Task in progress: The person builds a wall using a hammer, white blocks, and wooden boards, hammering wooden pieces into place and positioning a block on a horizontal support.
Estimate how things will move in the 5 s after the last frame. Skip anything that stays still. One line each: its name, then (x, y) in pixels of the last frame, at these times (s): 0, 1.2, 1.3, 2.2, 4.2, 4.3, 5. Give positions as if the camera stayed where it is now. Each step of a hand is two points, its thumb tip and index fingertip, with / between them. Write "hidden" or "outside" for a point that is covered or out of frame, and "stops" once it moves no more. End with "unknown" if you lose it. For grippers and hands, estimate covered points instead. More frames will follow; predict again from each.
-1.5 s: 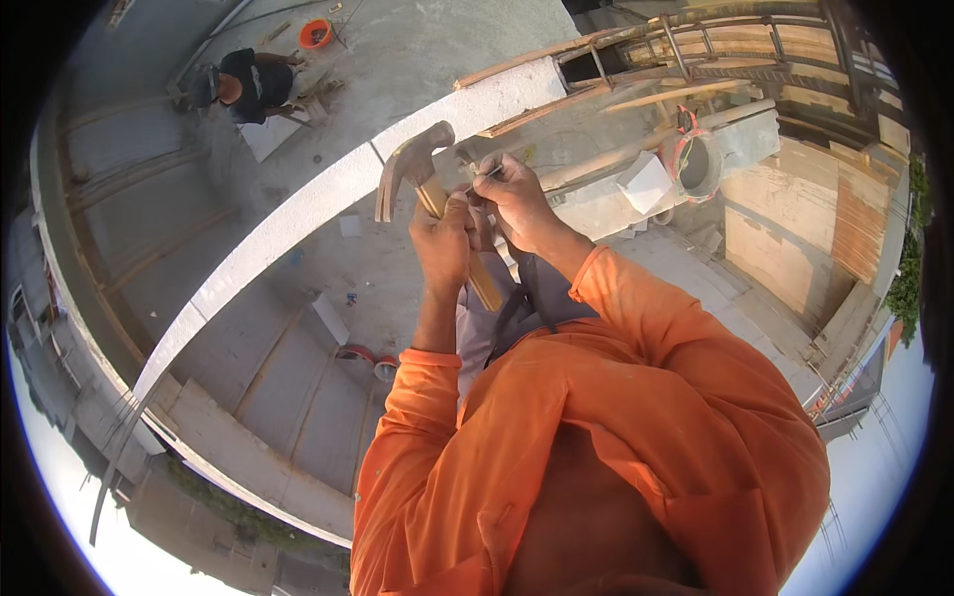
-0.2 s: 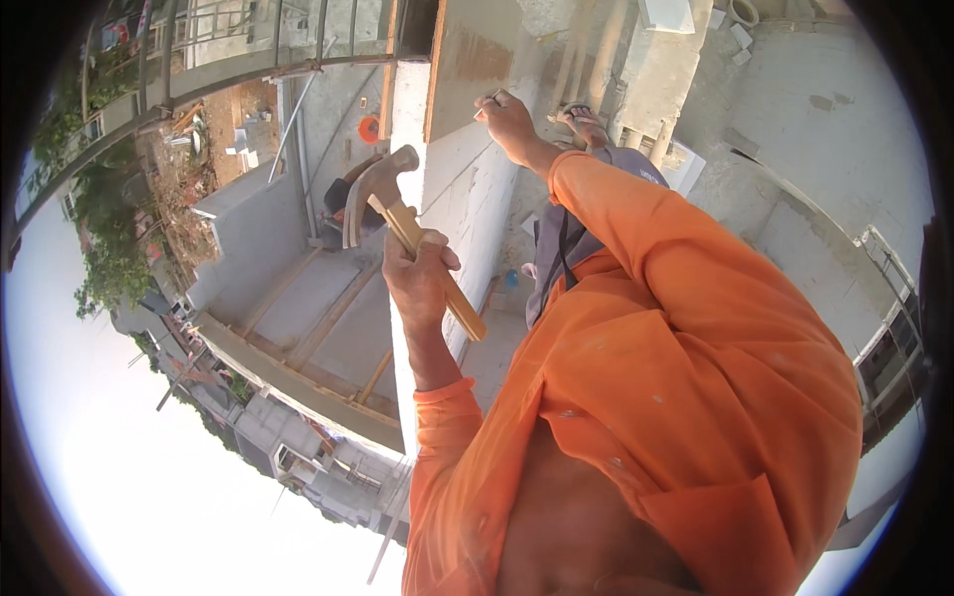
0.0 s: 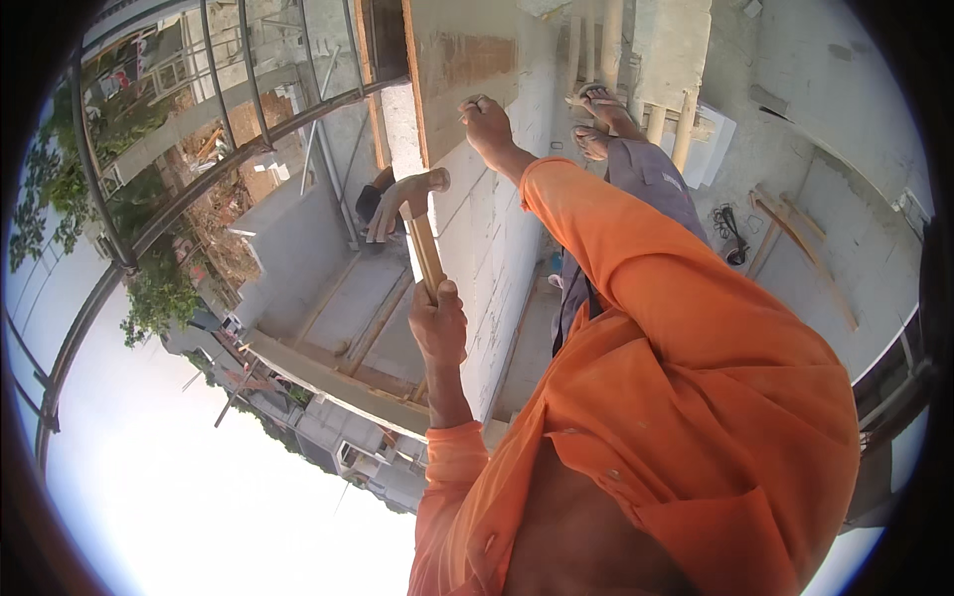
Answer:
claw hammer with wooden handle: (423, 246) (454, 72) (453, 60) (454, 28) (456, 101) (464, 56) (425, 134)
small metal nail: (467, 109) (444, 118) (443, 114) hidden hidden hidden hidden
left hand: (447, 275)/(449, 284) (431, 106)/(410, 112) (435, 99)/(418, 108) (433, 60)/(409, 74) (423, 144)/(391, 150) (428, 109)/(399, 109) (405, 169)/(379, 170)
right hand: (467, 106)/(459, 110) (449, 115)/(441, 120) (449, 111)/(441, 117) (416, 175)/(454, 129) (369, 154)/(365, 155) (361, 168)/(357, 170) (358, 183)/(349, 188)

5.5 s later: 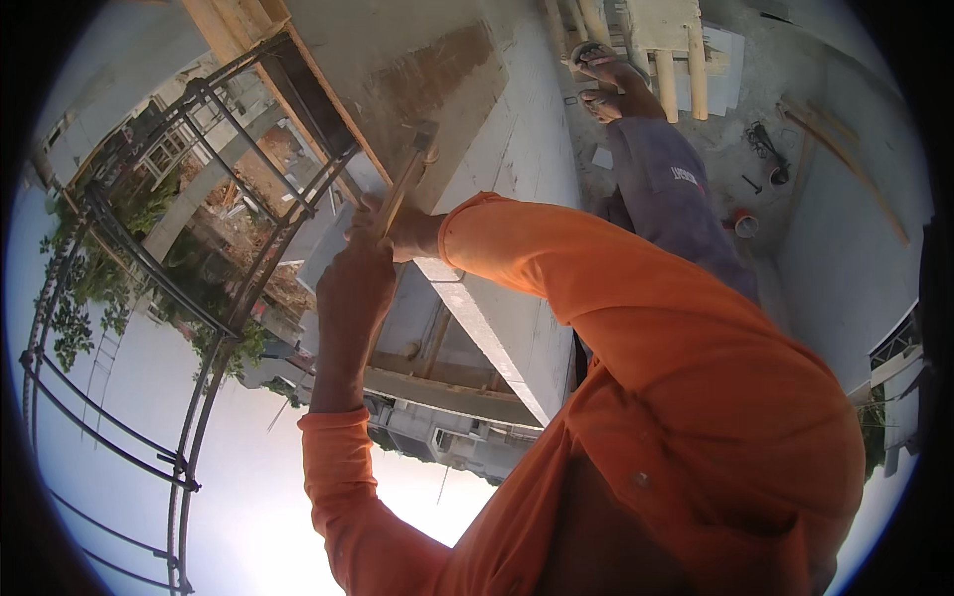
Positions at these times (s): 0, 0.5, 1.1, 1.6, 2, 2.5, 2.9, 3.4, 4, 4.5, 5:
claw hammer with wooden handle: (396, 194) (401, 182) (409, 154) (404, 202) (411, 255) (478, 337) (489, 293) (498, 286) (527, 319) (521, 114) (255, 33)
left hand: (386, 240)/(361, 254) (385, 233)/(363, 239) (391, 224)/(369, 230) (389, 248)/(367, 234) (417, 317)/(408, 324) (513, 359)/(534, 357) (519, 306)/(540, 302) (512, 284)/(527, 278) (510, 289)/(506, 279) (522, 79)/(538, 110) (244, 13)/(253, 33)
right hand: (372, 240)/(362, 237) (364, 206)/(354, 208) (358, 243)/(352, 237) (372, 252)/(367, 247) (391, 245)/(389, 237) (421, 217)/(389, 212) (666, 76)/(665, 67) (622, 11)/(616, 4) outside outside unknown

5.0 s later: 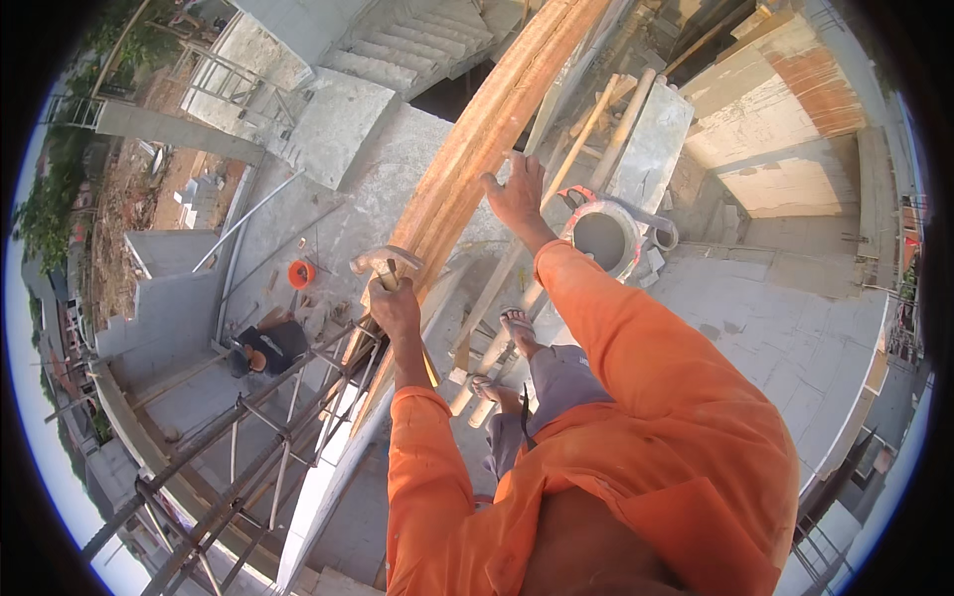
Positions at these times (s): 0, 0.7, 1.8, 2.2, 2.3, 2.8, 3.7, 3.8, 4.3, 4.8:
claw hammer with wooden handle: (395, 294) (400, 274) stops
long wooden plank: (484, 137) (507, 101) (488, 122) (483, 120) (484, 119) (475, 125) (475, 127) (471, 126) (468, 130) (501, 127)
left hand: (405, 279)/(391, 285) (407, 262)/(385, 268) (412, 259)/(399, 275) stops
right hand: (479, 180)/(503, 152) (436, 183)/(435, 157) (512, 127)/(510, 136) (507, 127)/(506, 138) (508, 127)/(506, 137) (507, 130)/(510, 140) (510, 129)/(513, 137) (509, 129)/(511, 137) (509, 129)/(510, 140) (507, 134)/(515, 145)

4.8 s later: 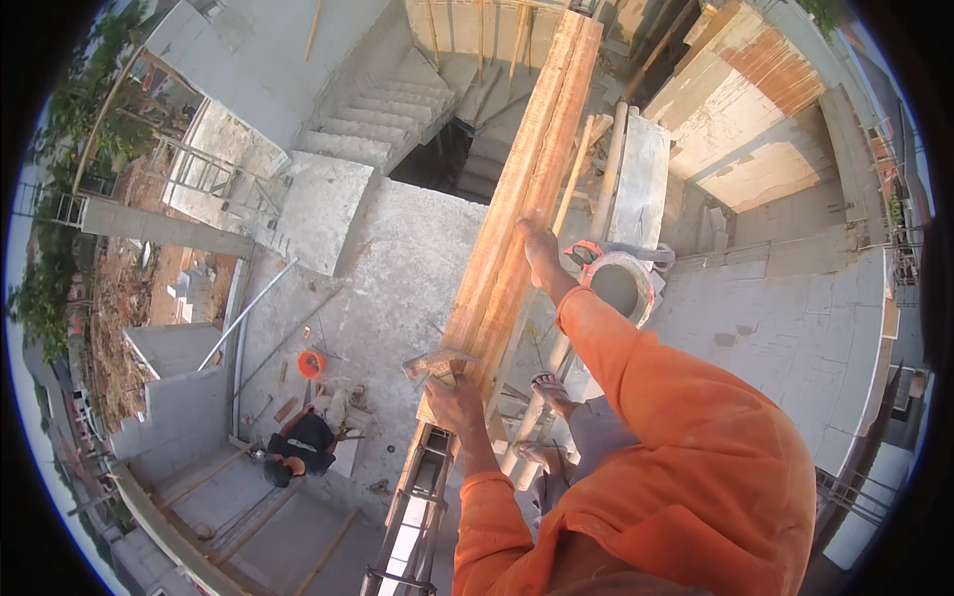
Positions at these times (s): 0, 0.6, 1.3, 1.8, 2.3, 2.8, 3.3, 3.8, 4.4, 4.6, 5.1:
claw hammer with wooden handle: (446, 381) (429, 380) (422, 378) (423, 379) (426, 380) (428, 382) (435, 374) stops
long wooden plank: (519, 218) (490, 201) (484, 199) (482, 198) (487, 195) (485, 202) (499, 203) (502, 205) (492, 199) (488, 208) (487, 209)
left hand: (455, 370)/(441, 383) (440, 362)/(413, 374) (432, 362)/(408, 373) (433, 361)/(408, 374) (434, 362)/(402, 371) (441, 359)/(416, 374) (445, 358)/(429, 375) stops
right hand: (519, 218)/(524, 225) (497, 226)/(522, 222) (493, 228)/(520, 225) (490, 232)/(519, 225) (490, 234)/(516, 228) (492, 232)/(517, 226) (499, 227)/(513, 221) (500, 227)/(511, 223) (496, 222)/(508, 215) (496, 225)/(514, 216) (496, 231)/(507, 231)

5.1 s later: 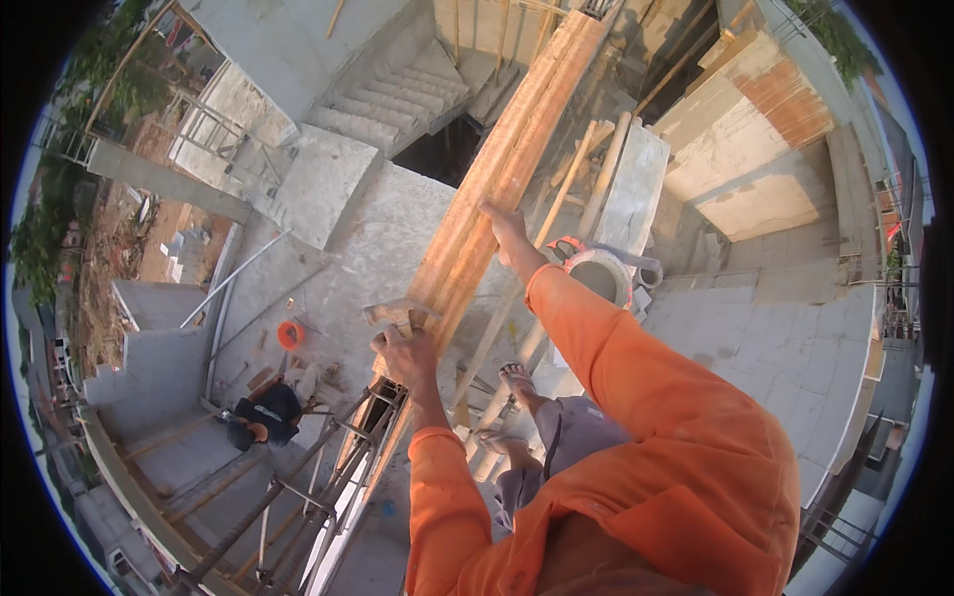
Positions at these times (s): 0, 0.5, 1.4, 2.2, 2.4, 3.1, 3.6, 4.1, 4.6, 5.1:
claw hammer with wooden handle: (404, 329) (404, 326) (401, 327) (373, 316) (371, 315) (486, 171) (598, 45) outside outside outside
long wooden plank: (484, 191) (488, 194) (490, 191) (490, 151) stops
left hand: (415, 313)/(398, 330) (415, 320)/(398, 327) (416, 318)/(396, 324) (392, 313)/(364, 316) (385, 317)/(360, 318) (488, 141)/(480, 155) (593, 29)/(591, 32) outside outside outside
right hand: (484, 201)/(496, 205) (483, 202)/(488, 208) (502, 236)/(506, 243) (641, 420)/(639, 419) (661, 407)/(659, 405) (787, 160)/(783, 158) (738, 90)/(735, 90) outside outside outside

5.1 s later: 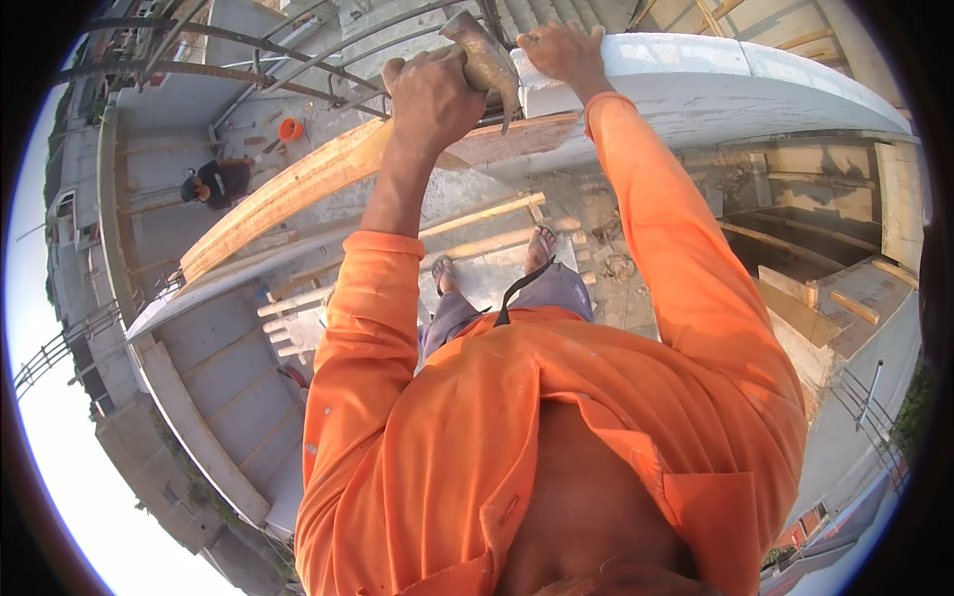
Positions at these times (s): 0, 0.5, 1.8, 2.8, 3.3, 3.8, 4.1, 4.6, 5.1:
claw hammer with wooden handle: (474, 66) (491, 67) (463, 78) (414, 328) (419, 349) (415, 343) (415, 343) (418, 349) (408, 345)
left hand: (470, 81)/(464, 75) (482, 88)/(475, 73) (471, 99)/(460, 80) (423, 326)/(412, 327) (432, 352)/(418, 354) (429, 348)/(416, 348) (431, 349)/(425, 352) (433, 352)/(425, 357) (420, 346)/(418, 354)
right hand: (523, 39)/(536, 34) (530, 43)/(536, 35) (504, 59)/(498, 55) (504, 53)/(498, 52) (518, 60)/(506, 55) (507, 55)/(502, 47) (511, 54)/(509, 53) (512, 54)/(511, 51) (528, 39)/(516, 33)

